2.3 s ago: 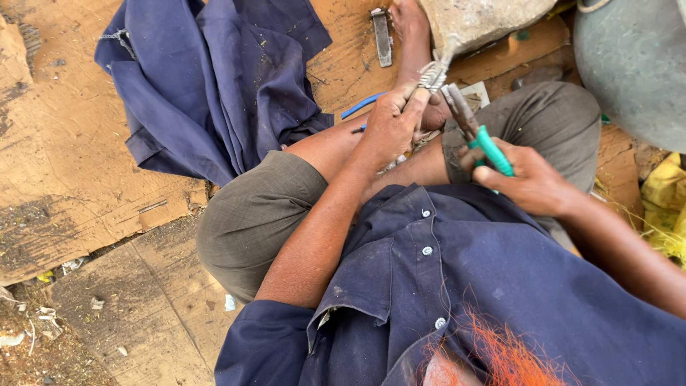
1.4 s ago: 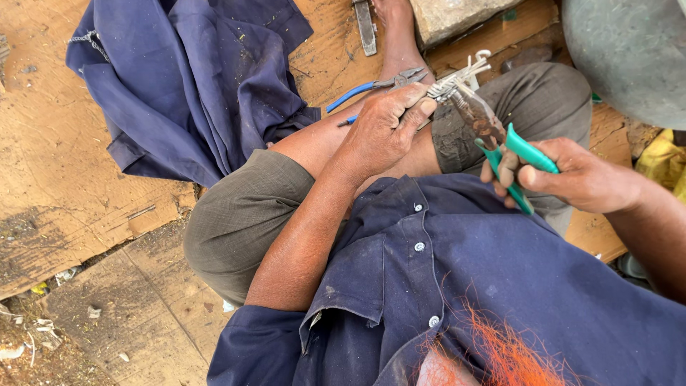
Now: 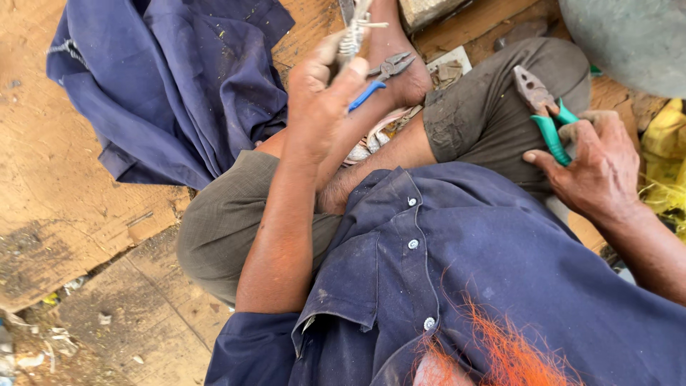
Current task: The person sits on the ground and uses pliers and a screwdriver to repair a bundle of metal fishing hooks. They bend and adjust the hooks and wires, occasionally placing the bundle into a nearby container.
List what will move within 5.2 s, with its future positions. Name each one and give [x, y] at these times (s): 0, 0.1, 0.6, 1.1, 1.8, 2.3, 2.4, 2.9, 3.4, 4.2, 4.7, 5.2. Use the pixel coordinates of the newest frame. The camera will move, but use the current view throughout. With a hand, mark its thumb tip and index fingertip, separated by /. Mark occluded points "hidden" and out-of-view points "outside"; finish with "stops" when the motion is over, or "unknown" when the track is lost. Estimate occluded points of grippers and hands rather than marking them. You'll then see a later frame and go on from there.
bundle of metal hooks and wires: [349, 45] [350, 39] [343, 104] [337, 126] [362, 132] [367, 126] [369, 129] [371, 148] [389, 150] stops
green-handled pliers: [547, 113] [550, 113] [515, 138] stops
dark green-handled screwdriver: hidden hidden hidden hidden hidden [570, 109] [504, 132] [439, 141] [447, 122] [450, 123] [443, 126] [441, 129]
left hand: [360, 65]/[365, 34] [349, 59]/[359, 33] [348, 86]/[349, 83] [335, 107]/[345, 111] [364, 125]/[371, 120] [369, 132]/[376, 121] [372, 136]/[379, 125] [384, 160]/[395, 122] [395, 159]/[398, 152] [403, 162]/[401, 155] [403, 163]/[401, 156] [401, 160]/[396, 158]
right hand: [529, 159]/[567, 137] [527, 162]/[566, 140] [569, 170]/[587, 163] [561, 131]/[577, 102] [556, 98]/[560, 98] [556, 138]/[545, 123] [520, 145]/[510, 126] [445, 151]/[438, 128] [450, 130]/[442, 117] [449, 130]/[447, 118] [444, 127]/[445, 122] [444, 136]/[446, 126]

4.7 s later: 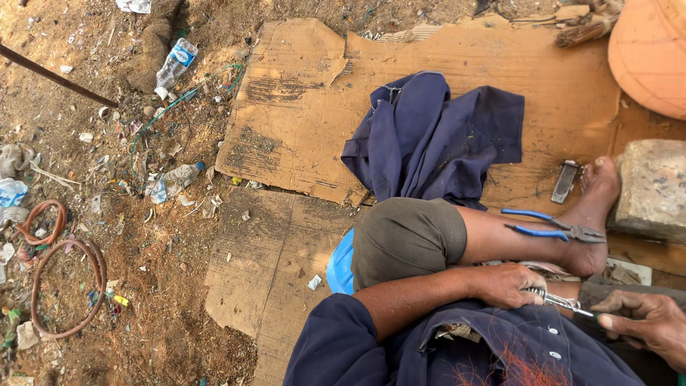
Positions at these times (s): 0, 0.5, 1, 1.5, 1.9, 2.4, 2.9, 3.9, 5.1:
bundle of metal hooks and wires: [535, 294] [534, 290] [526, 271] [547, 274] [540, 268] [540, 264] [544, 262] [545, 273] [541, 276]
dark green-handled screwdriver: [595, 315] [593, 314] [577, 296] [605, 297] [598, 291] [591, 289] [600, 287] [606, 296] [597, 301]
left hand: [540, 306]/[540, 302] [540, 303]/[534, 299] [538, 289]/[557, 270] [545, 276]/[555, 281] [540, 273]/[550, 270] [544, 270]/[555, 262] [543, 274]/[560, 265] [546, 282]/[554, 274] [543, 286]/[553, 276]
right hand: [597, 316]/[598, 314] [593, 321]/[601, 316] [574, 305]/[585, 292] [607, 305]/[612, 291] [598, 299]/[604, 288] [592, 297]/[600, 284] [603, 299]/[608, 287] [608, 305]/[612, 293] [594, 305]/[605, 300]

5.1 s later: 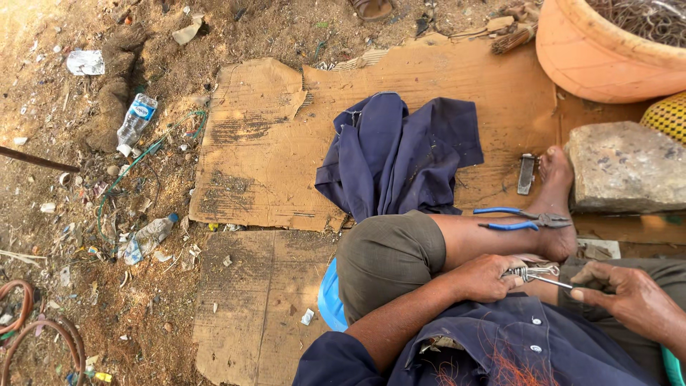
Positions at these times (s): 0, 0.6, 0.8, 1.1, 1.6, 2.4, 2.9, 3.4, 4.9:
bundle of metal hooks and wires: [517, 272] [519, 271] [519, 263] [511, 247] [517, 239] [513, 240] [515, 240] [498, 224] [499, 221]
dark green-handled screwdriver: [571, 287] [574, 288] [571, 283] [568, 270] [575, 261] [563, 271] [557, 269] [522, 249] [521, 242]
left hand: [521, 283]/[528, 271] [521, 281]/[530, 265] [522, 274]/[525, 265] [515, 258]/[521, 252] [521, 246]/[524, 233] [516, 235]/[533, 236] [515, 233]/[530, 227] [500, 223]/[508, 211] [496, 218]/[510, 224]
right hand: [570, 292]/[578, 285] [571, 294]/[580, 284] [569, 294]/[579, 282] [566, 279]/[575, 268] [576, 271]/[584, 258] [568, 277]/[570, 273] [561, 274]/[561, 275] [526, 251]/[526, 256] [528, 242]/[520, 249]

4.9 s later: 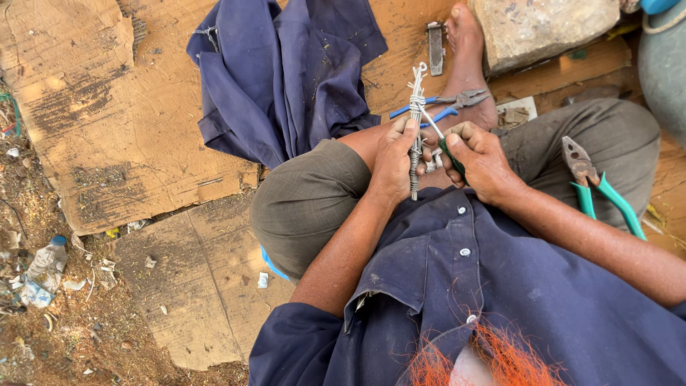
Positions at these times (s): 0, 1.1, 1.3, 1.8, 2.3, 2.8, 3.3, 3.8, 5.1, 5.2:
bundle of metal hooks and wires: [416, 123] [422, 120] [424, 120] [428, 118] [418, 106] [400, 104] [378, 98] [385, 99] [388, 93] [387, 93]
dark green-handled screwdriver: [443, 139] [456, 144] [461, 142] [462, 142] [445, 131] [423, 126] [397, 116] [403, 112] [406, 105] [404, 104]
left hand: [411, 121]/[427, 123] [422, 128]/[427, 117] [419, 127]/[429, 123] [423, 127]/[436, 129] [415, 112]/[434, 110] [399, 110]/[414, 122] [379, 108]/[395, 114] [384, 106]/[403, 111] [388, 101]/[404, 107] [388, 101]/[404, 107]
right hand: [449, 137]/[444, 146] [463, 141]/[458, 151] [467, 140]/[462, 151] [469, 141]/[461, 154] [450, 130]/[442, 142] [425, 123]/[420, 134] [402, 118]/[400, 124] [405, 115]/[404, 120] [407, 109]/[400, 109] [404, 112]/[396, 106]

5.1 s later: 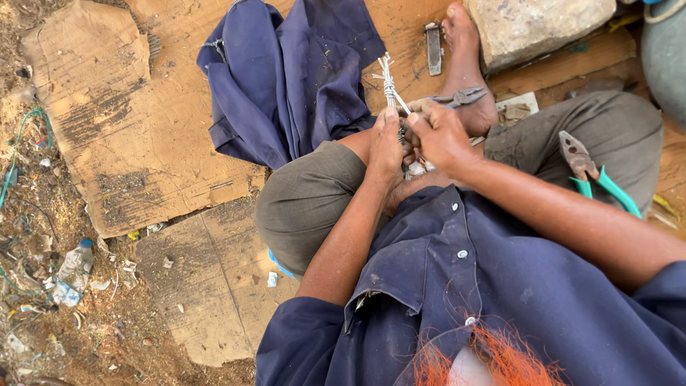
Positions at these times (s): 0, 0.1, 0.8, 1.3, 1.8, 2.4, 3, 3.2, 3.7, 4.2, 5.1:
dark green-handled screwdriver: [408, 113] [407, 112] [428, 101] [408, 111] [406, 110] [410, 95] [405, 103] [395, 106] [397, 108] [393, 111] [400, 82]
left hand: [390, 109]/[407, 115] [390, 109]/[406, 115] [397, 109]/[414, 119] [391, 109]/[407, 118] [391, 111]/[406, 117] [390, 106]/[404, 117] [387, 106]/[402, 112] [386, 106]/[402, 109] [381, 107]/[398, 111] [380, 107]/[391, 114] [382, 108]/[392, 118]
right hand: [409, 117]/[403, 116] [407, 119]/[399, 114] [432, 100]/[421, 94] [409, 112]/[402, 97] [407, 115]/[401, 99] [415, 98]/[405, 89] [404, 104]/[396, 98] [399, 112]/[393, 100] [395, 113]/[393, 95] [393, 115]/[392, 97] [406, 81]/[400, 80]

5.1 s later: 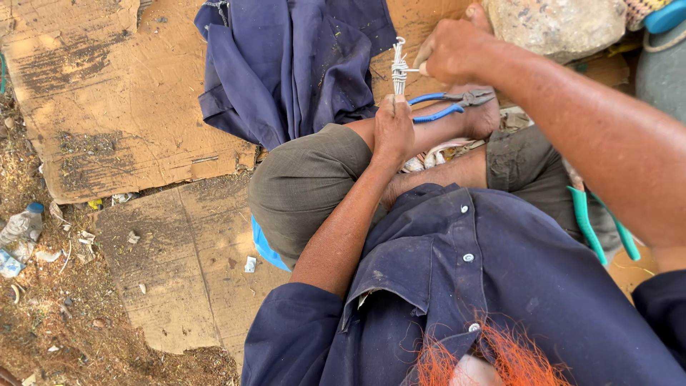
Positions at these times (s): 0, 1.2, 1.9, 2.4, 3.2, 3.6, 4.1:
bundle of metal hooks and wires: [399, 86] [394, 87] [394, 91] [399, 91] [400, 92] [412, 90] [412, 91]
dark green-handled screwdriver: [419, 71] [412, 77] [411, 98] [415, 105] [419, 97] [445, 73] [464, 72]
left hand: [398, 96]/[406, 108] [400, 98]/[405, 111] [397, 98]/[409, 109] [401, 100]/[412, 110] [404, 100]/[407, 113] [411, 108]/[407, 114] [414, 100]/[426, 111]
right hand: [427, 70]/[419, 69] [418, 81]/[414, 75] [415, 105]/[411, 96] [418, 111]/[414, 97] [419, 102]/[414, 87] [450, 81]/[443, 74] [464, 82]/[461, 71]

